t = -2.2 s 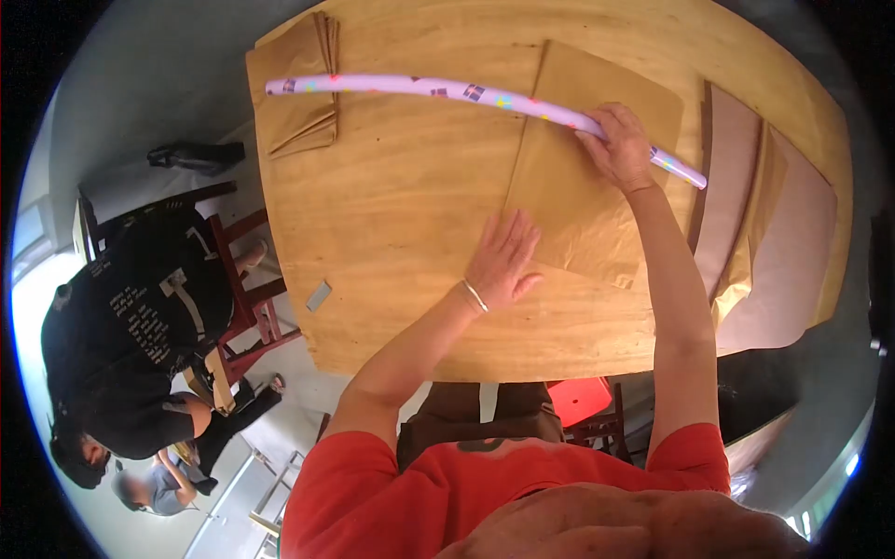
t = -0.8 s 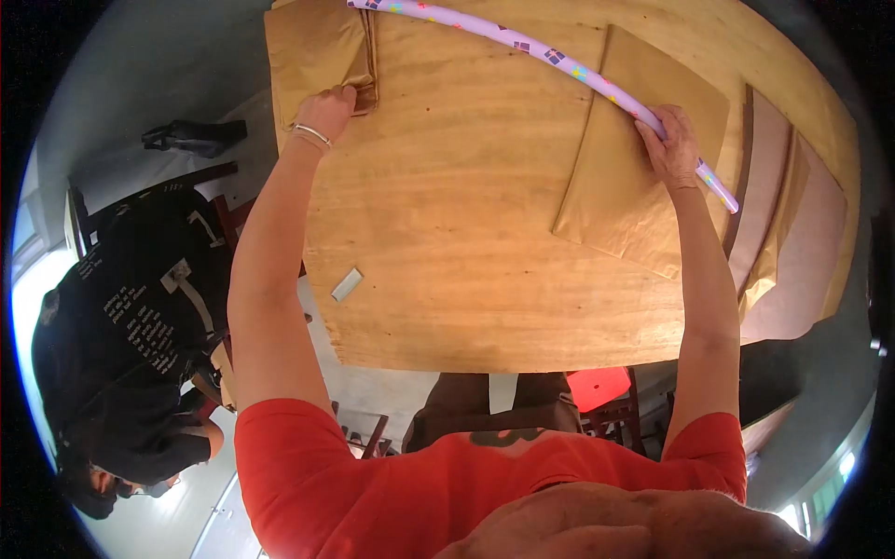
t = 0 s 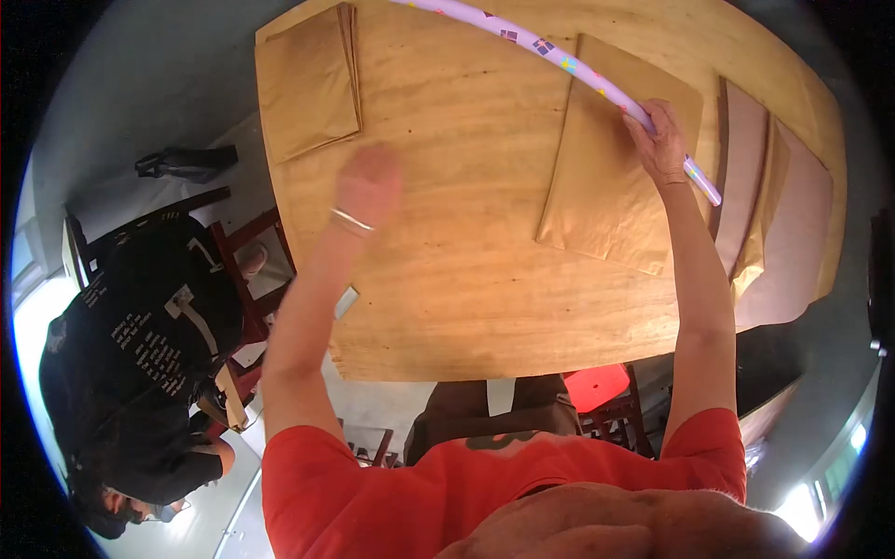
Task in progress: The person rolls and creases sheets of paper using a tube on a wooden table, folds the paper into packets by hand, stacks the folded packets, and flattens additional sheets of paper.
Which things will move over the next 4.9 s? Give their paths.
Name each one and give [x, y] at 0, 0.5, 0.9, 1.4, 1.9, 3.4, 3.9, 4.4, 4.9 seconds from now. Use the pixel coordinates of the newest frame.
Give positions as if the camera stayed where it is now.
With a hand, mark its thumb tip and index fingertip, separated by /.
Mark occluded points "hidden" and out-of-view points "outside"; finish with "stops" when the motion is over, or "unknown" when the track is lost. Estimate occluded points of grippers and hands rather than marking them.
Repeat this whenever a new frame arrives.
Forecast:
purple patterned paper tube: [562, 60] [573, 41] [592, 42] [576, 28] [567, 25] [589, 46] [586, 58] [583, 41] [553, 73]
left hand: [398, 173]/[400, 159] [483, 168]/[476, 146] [338, 47]/[320, 58] [264, 68]/[249, 79] [269, 60]/[263, 64] [609, 198]/[610, 156] [608, 215]/[605, 162] [614, 224]/[618, 167] unknown
right hand: [629, 115]/[638, 103] [635, 93]/[645, 83] [630, 86]/[641, 77] [630, 85]/[641, 77] [629, 87]/[638, 78] [635, 88]/[645, 79] [637, 91]/[648, 83] [639, 68]/[647, 62] [629, 89]/[635, 77]

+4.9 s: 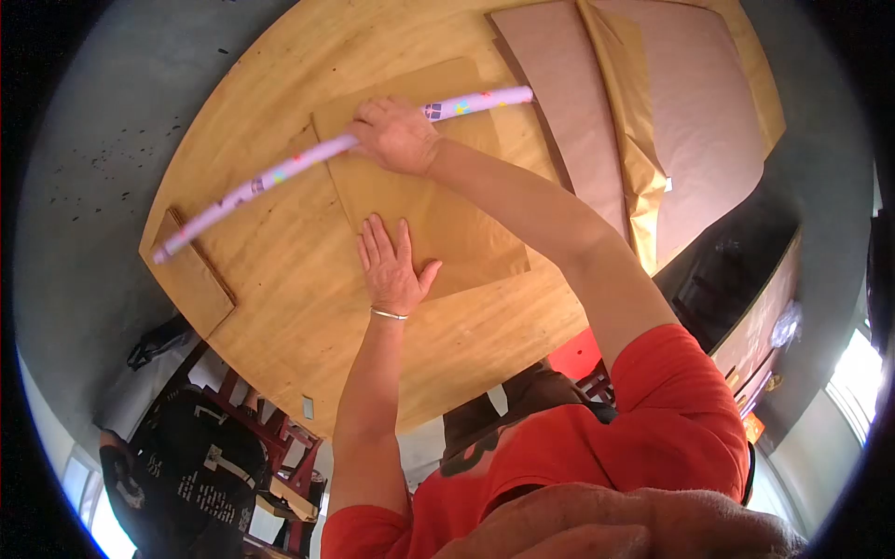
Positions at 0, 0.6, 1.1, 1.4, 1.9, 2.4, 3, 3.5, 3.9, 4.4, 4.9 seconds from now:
purple patterned paper tube: [336, 145] [330, 138] [296, 49] [300, 48] [190, 157] stops
gold paper sheet: [421, 184] [423, 188] [421, 179] [420, 177] [422, 181] [433, 207] [438, 218] [442, 227] stops
right hand: [357, 147]/[357, 130] [347, 129]/[347, 114] [370, 14]/[375, 1] [397, 21]/outside [434, 85]/[410, 9] [520, 292]/[512, 283] [527, 282]/[514, 277] [522, 282]/[513, 278] stops

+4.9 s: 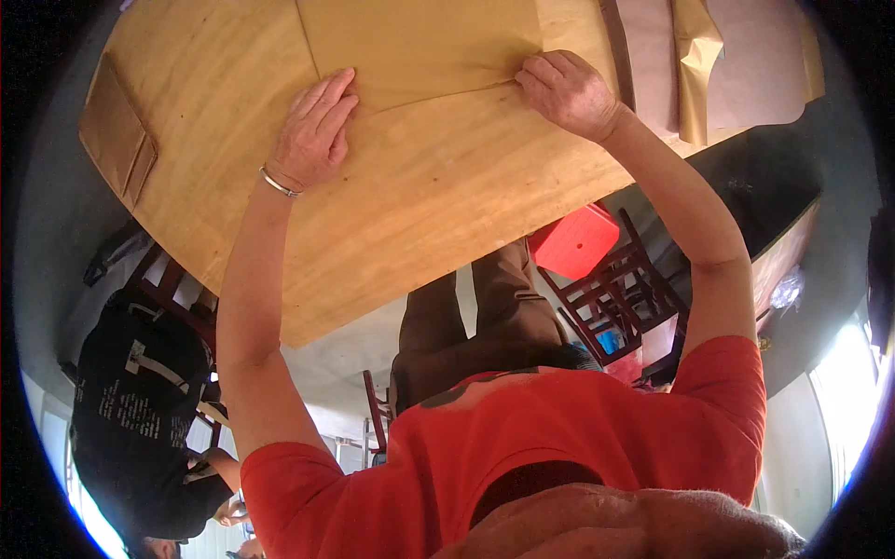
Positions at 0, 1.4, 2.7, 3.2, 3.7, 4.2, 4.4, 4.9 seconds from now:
gold paper sheet: [422, 25] [408, 0] [408, 21] [415, 0] stops
left hand: [333, 119]/[350, 98] [333, 118]/[343, 99] [350, 120]/[345, 110] [331, 81]/[328, 72] [325, 69]/[326, 71] stops
right hand: [532, 89]/[525, 76] [507, 82]/[491, 60] [545, 33]/[536, 28] outside outside outside outside outside

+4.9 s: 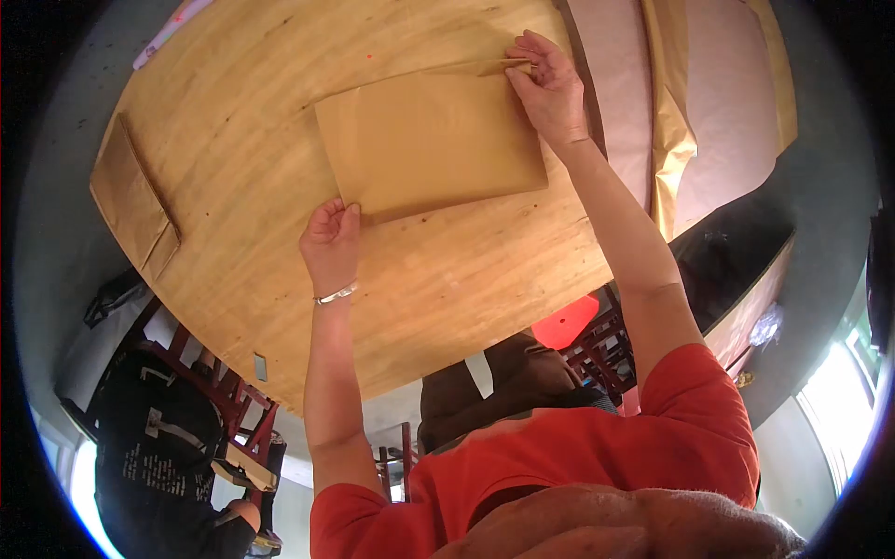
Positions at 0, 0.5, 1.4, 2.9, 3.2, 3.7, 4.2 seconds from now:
gold paper sheet: [432, 143] [430, 142] [413, 145] [383, 176] [384, 176] [404, 166] [446, 137]
left hand: [351, 206]/[349, 201] [356, 215]/[351, 208] [361, 217]/[356, 217] [362, 238]/[350, 236] [388, 232]/[359, 206] [430, 242]/[377, 184] [437, 239]/[382, 184]
right hand: [510, 71]/[524, 35] [510, 71]/[520, 38] [469, 69]/[459, 43] [321, 116]/[312, 104] [327, 109]/[319, 105] [330, 107]/[323, 97] [416, 172]/[412, 125]

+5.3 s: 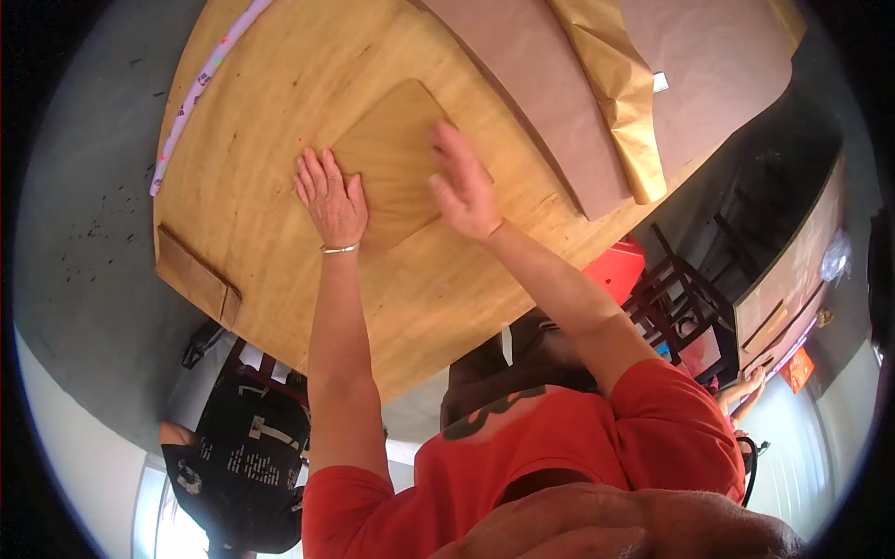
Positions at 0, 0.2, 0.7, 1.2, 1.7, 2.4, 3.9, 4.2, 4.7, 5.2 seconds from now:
gold paper sheet: [397, 162] [400, 161] [376, 179] [379, 200] [400, 308] outside [402, 545] outside outside [357, 543]
left hand: [354, 174]/[326, 148] [356, 173]/[325, 147] [307, 217]/[288, 214] [356, 255]/[356, 257] [357, 385]/[346, 358] [350, 541]/[338, 533] [314, 534]/[312, 516] [322, 538]/[318, 528] [304, 538]/[298, 530] [309, 522]/[303, 509]
right hand: [433, 180]/[440, 134] [460, 155]/[467, 119] [405, 120]/[389, 87] [398, 127]/[380, 93] [477, 220]/[462, 218] outside outside outside outside outside

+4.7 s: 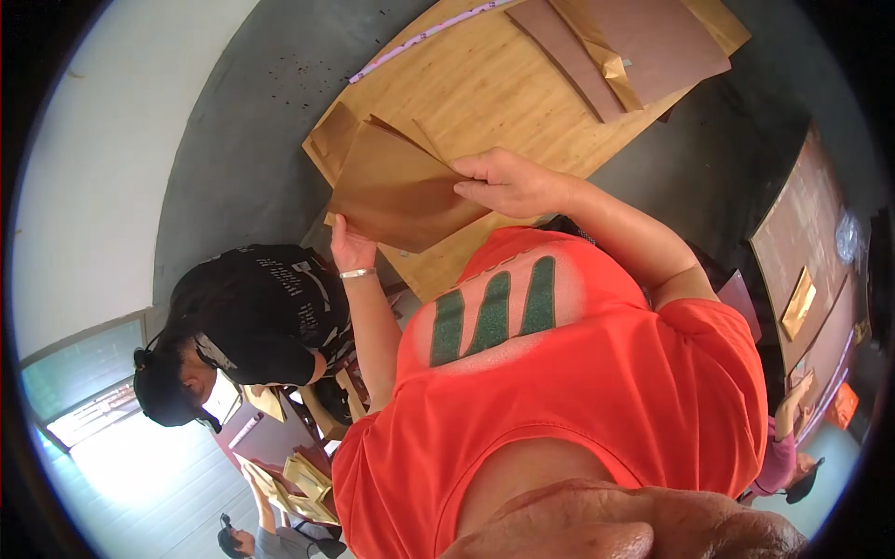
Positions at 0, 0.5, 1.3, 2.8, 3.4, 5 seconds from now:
gold paper sheet: [406, 189] [404, 194] [409, 209] [364, 191] [365, 181] [346, 156]
left hand: [336, 215]/[344, 195] [346, 223]/[354, 210] [351, 222]/[356, 213] [338, 215]/[348, 203] [343, 207]/[347, 196] [329, 175]/[332, 175]
right hand: [460, 192]/[447, 188] [442, 160]/[420, 146] [451, 165]/[442, 167] [385, 172]/[379, 172] [377, 147]/[380, 152] [334, 113]/[343, 115]

